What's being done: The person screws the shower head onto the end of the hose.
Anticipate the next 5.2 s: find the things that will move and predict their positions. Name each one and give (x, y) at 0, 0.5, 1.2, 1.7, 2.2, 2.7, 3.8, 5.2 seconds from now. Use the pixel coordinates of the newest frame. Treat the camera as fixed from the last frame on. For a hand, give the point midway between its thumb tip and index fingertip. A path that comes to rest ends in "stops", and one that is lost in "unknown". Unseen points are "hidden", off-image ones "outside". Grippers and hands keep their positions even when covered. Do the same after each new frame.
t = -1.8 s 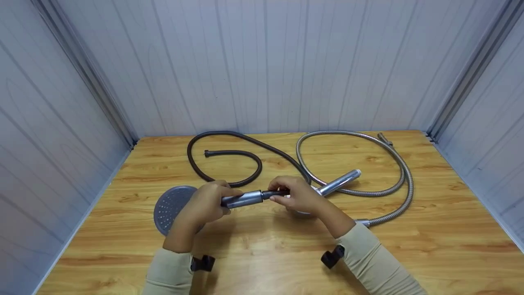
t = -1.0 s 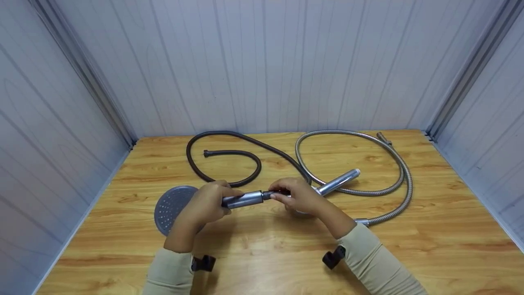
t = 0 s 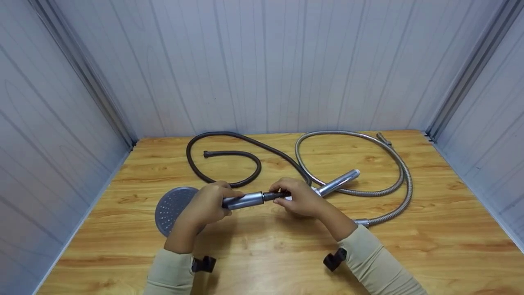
left hand: (235, 203) (236, 203) (235, 202) (235, 202) (234, 202) (234, 203) (235, 204) (222, 202)

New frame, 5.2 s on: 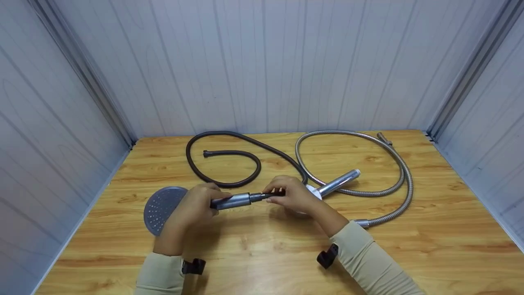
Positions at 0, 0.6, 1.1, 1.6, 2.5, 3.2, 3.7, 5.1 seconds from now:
dark gray shower head: (171, 207) (167, 209) (164, 204) (163, 204) (161, 203) (161, 200) (161, 199) (172, 201)
left hand: (222, 201) (216, 201) (210, 200) (207, 201) (199, 199) (197, 198) (194, 196) (209, 195)
right hand: (262, 195) (260, 194) (253, 197) (248, 200) (240, 197) (241, 197) (241, 196) (261, 196)

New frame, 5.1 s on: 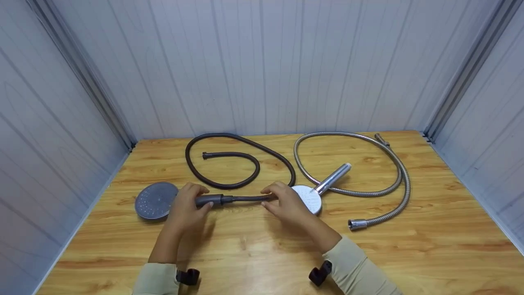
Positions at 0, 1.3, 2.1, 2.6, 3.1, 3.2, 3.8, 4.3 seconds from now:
left hand: (208, 196) (230, 206) (243, 209) (252, 208) (263, 205) (265, 205) (273, 201) (281, 199)
right hand: (259, 197) (279, 202) (297, 206) (309, 205) (315, 205) (316, 205) (324, 205) (334, 204)

